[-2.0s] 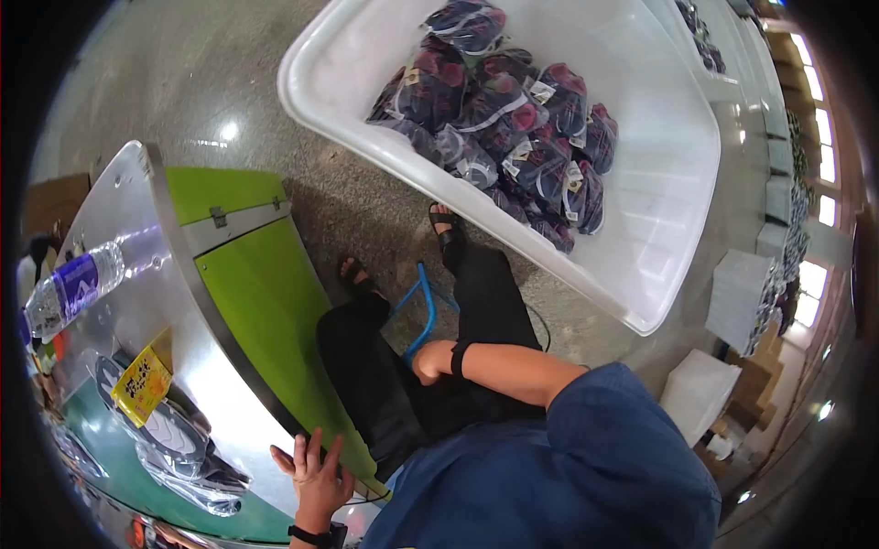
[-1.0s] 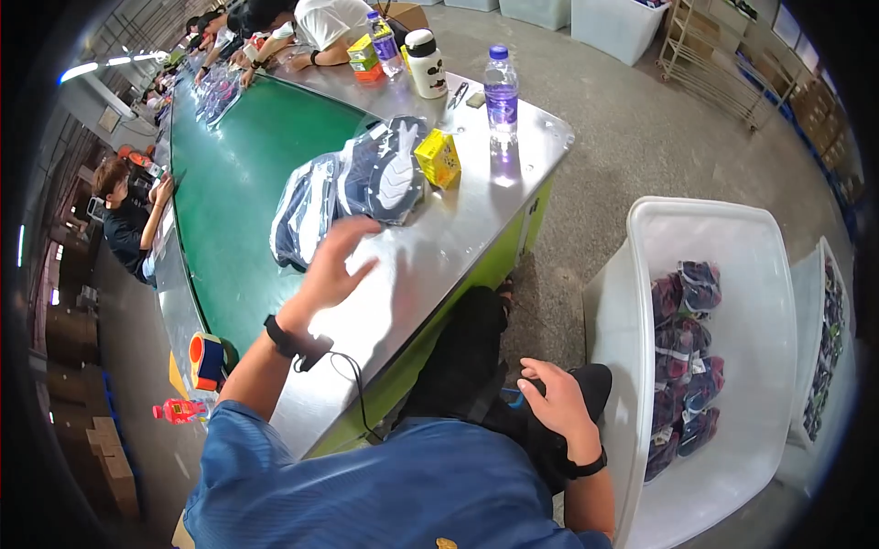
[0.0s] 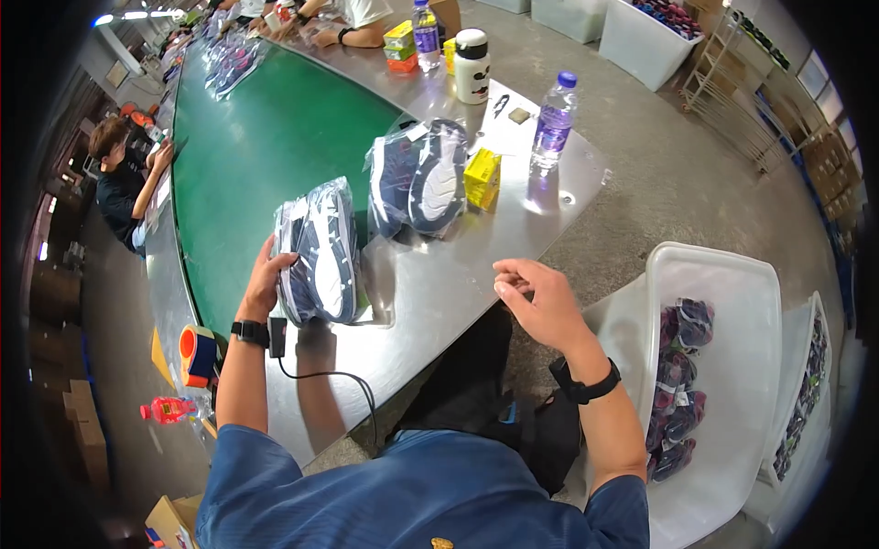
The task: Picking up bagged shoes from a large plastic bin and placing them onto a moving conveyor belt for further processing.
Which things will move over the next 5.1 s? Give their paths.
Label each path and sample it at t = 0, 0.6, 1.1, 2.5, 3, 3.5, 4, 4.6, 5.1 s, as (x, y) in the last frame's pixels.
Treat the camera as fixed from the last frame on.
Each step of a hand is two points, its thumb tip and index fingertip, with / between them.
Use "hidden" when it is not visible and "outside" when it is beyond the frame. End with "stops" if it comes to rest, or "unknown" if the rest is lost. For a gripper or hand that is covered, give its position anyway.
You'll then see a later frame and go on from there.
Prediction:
bagged navy and pink shoes: (320, 254) (398, 331) (412, 347) (697, 373) stops
bagged navy and pink shoes: (418, 178) (418, 178) (418, 178) (418, 178) (418, 178) (420, 185) (402, 189) (405, 185) (395, 197)
left hand: (293, 257)/(289, 231) (378, 357)/(336, 308) (403, 387)/(386, 316) (422, 214)/(418, 190) (417, 125)/(401, 101) (425, 140)/(434, 133) (383, 143)/(379, 128) (368, 183)/(364, 168) (362, 222)/(337, 180)
right hand: (503, 287)/(500, 267) (473, 302)/(445, 302) (480, 420)/(505, 359) (670, 392)/(671, 384) (642, 404)/(656, 393) (638, 400)/(659, 391) stops

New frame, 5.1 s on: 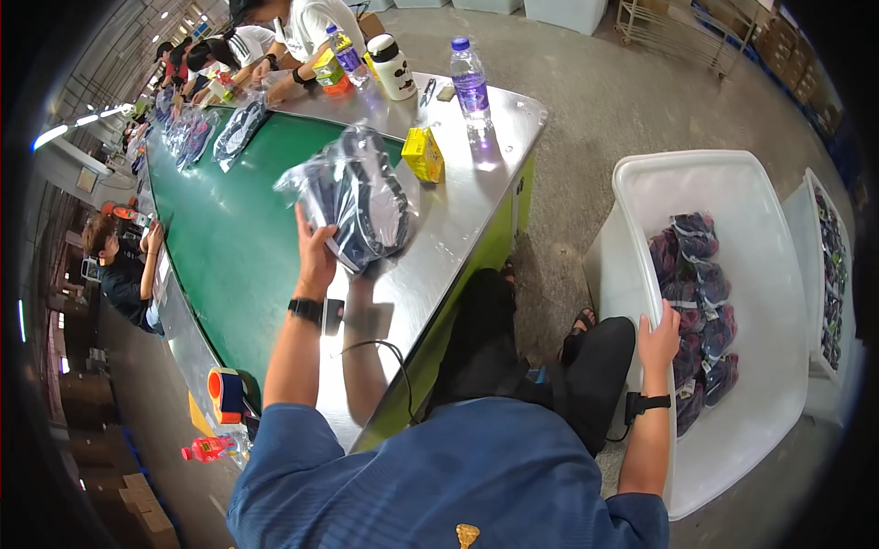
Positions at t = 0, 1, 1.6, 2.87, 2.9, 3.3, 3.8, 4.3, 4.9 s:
bagged navy and pink shoes: (352, 199) (402, 316) (482, 338) (541, 364) (546, 362) (573, 319) (593, 316) (634, 327) (683, 246)
left hand: (330, 230)/(302, 203) (376, 349)/(345, 299) (460, 407)/(401, 306) (487, 372)/(521, 299) (498, 368)/(530, 297) (585, 312)/(578, 267) (581, 309)/(568, 278) (585, 327)/(582, 294) (459, 320)/(462, 301)
right hand: (647, 318)/(666, 300) (450, 362)/(455, 342) (552, 336)/(556, 319) (606, 341)/(593, 321) (608, 346)/(595, 324) (641, 373)/(676, 344) (585, 363)/(607, 325) (651, 376)/(703, 330) (656, 259)/(684, 244)

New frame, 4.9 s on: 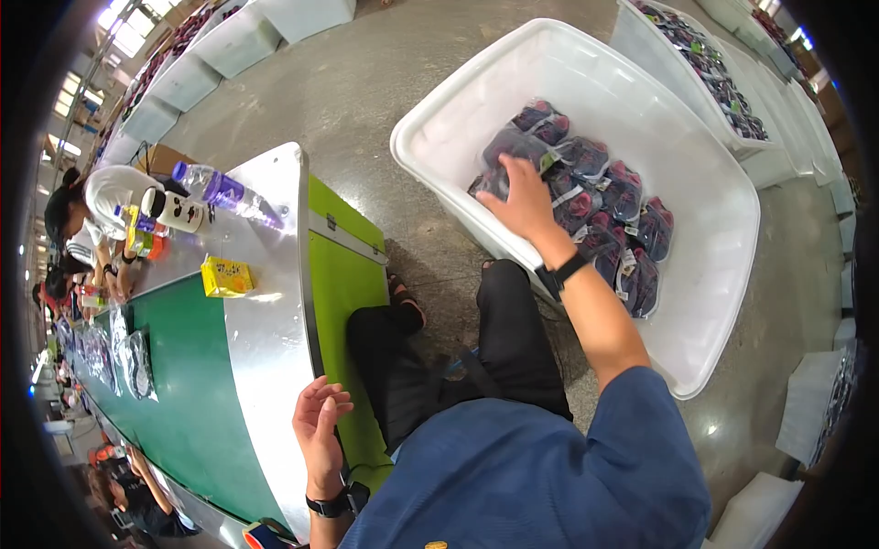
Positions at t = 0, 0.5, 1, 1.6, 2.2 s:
bagged navy and pink shoes: (516, 154) (497, 165) stops
left hand: (330, 397)/(326, 377) (295, 390)/(293, 375) (303, 391)/(303, 378) (405, 339)/(406, 323) (421, 363)/(418, 335)
right hand: (484, 195)/(505, 159) (477, 239)/(481, 203) (485, 235)/(488, 198) (486, 233)/(485, 198) unknown

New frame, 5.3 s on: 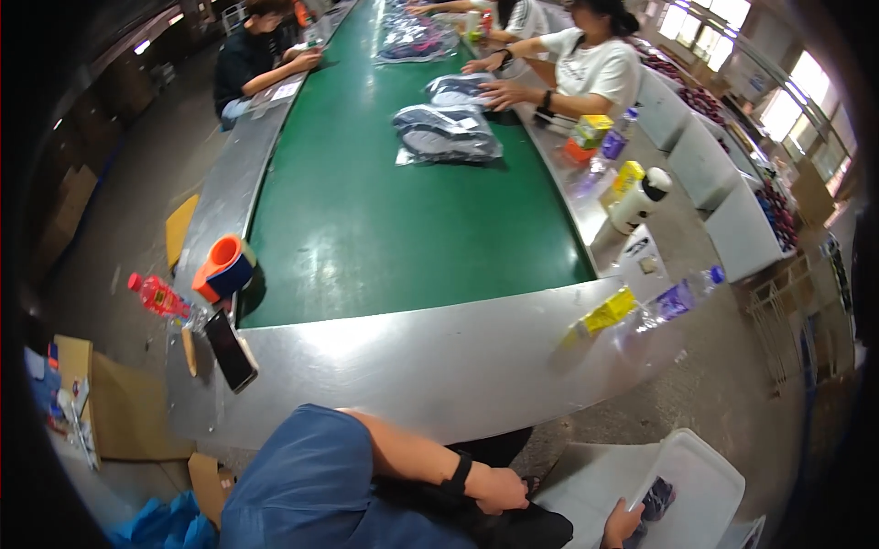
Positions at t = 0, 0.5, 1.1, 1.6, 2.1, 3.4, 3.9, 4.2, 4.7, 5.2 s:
yellow drink carton: (606, 312) (606, 312) (606, 312) (606, 312) (606, 312) (606, 312) (606, 312) (605, 303) (602, 299) (592, 286)
left hand: (494, 512)/(517, 503) (488, 511)/(514, 503) (478, 512)/(510, 506) (481, 510)/(516, 502) (484, 509)/(516, 502) (568, 448)/(600, 410) (583, 282)/(565, 216) (579, 287)/(568, 247) (589, 281)/(574, 257) (577, 262)/(568, 248)
right hand: (623, 500)/(637, 502) (621, 498)/(634, 501) (616, 499)/(628, 504) (613, 501)/(626, 504) (617, 498)/(628, 503) (617, 489)/(625, 488) stops

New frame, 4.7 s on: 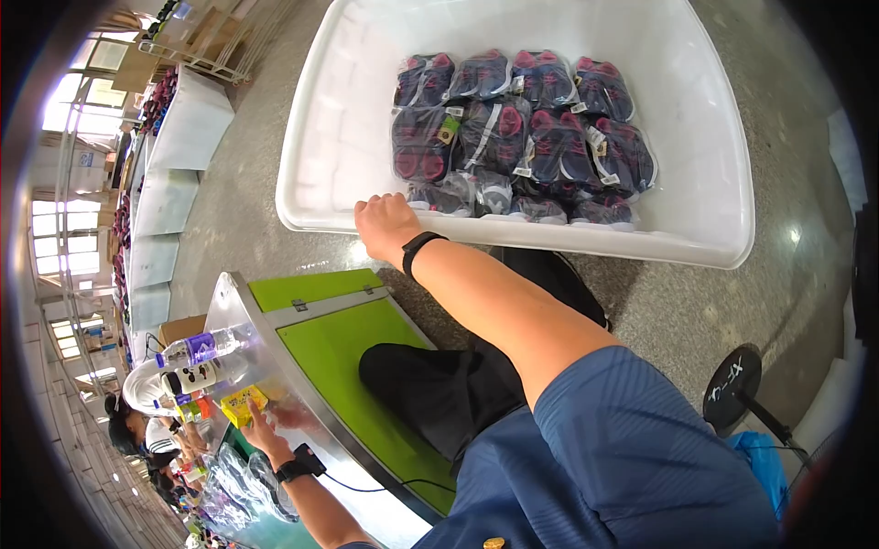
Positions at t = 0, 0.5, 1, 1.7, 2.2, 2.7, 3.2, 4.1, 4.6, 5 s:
bagged navy and pink shoes: (272, 487) (272, 487) (272, 487) (272, 487) (272, 487) (272, 487) (304, 459) (300, 464) (351, 494) (345, 479)
yellow drink carton: (244, 405) (246, 408) (240, 402) (248, 389) (235, 395) (234, 385) stops
left hand: (248, 400)/(248, 407) (248, 408)/(248, 410) (243, 402)/(246, 407) (259, 392)/(254, 391) (246, 394)/(243, 396) (263, 421)/(251, 419) (291, 495)/(283, 501) (302, 498)/(295, 499) (342, 530)/(325, 525) (351, 513)/(328, 509)
right hand: (377, 229)/(372, 217) (376, 234)/(372, 219) (374, 240)/(371, 222) (376, 230)/(379, 212) (376, 229)/(378, 212) (371, 232)/(377, 210) (386, 217)/(390, 191) (379, 226)/(387, 202) (374, 232)/(381, 208) (374, 234)/(379, 210)

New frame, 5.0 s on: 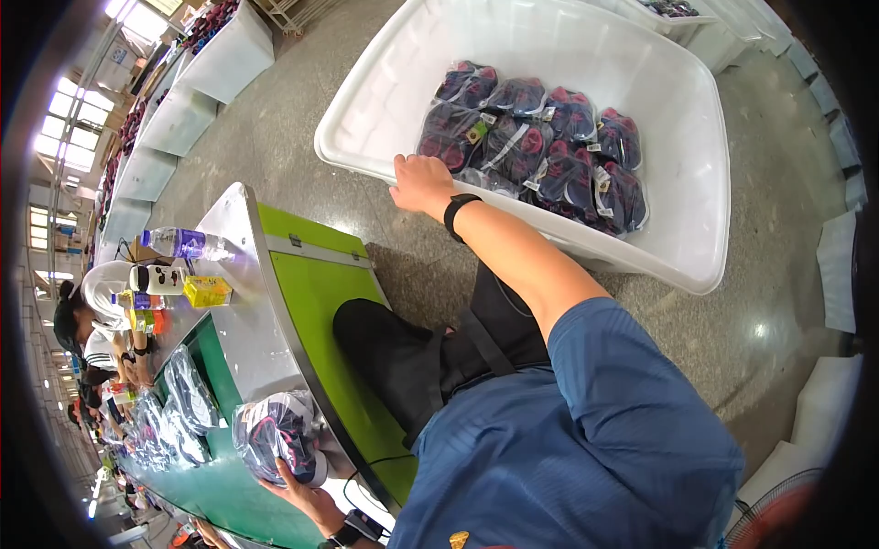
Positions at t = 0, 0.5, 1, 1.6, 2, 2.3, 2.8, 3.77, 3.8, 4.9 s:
bagged navy and pink shoes: (280, 436) (306, 361) (434, 291) (461, 196) (400, 285) (405, 306) (398, 329) (626, 100) (630, 104) (592, 161)
left hand: (285, 465)/(261, 454) (280, 404)/(277, 375) (360, 338)/(338, 301) (360, 358)/(354, 332) (371, 366)/(386, 326) (345, 351)/(392, 323) (356, 343)/(392, 317) (365, 376)/(374, 354) (361, 380)/(368, 357) (205, 379)/(200, 390)
right hand: (396, 189)/(407, 170) (343, 432)/(299, 395) (424, 356)/(392, 318) (490, 249)/(480, 149) (458, 354)/(418, 354) (412, 412)/(378, 398) (419, 354)/(397, 313) (616, 129)/(632, 88) (612, 134)/(628, 96) (489, 201)/(493, 169)

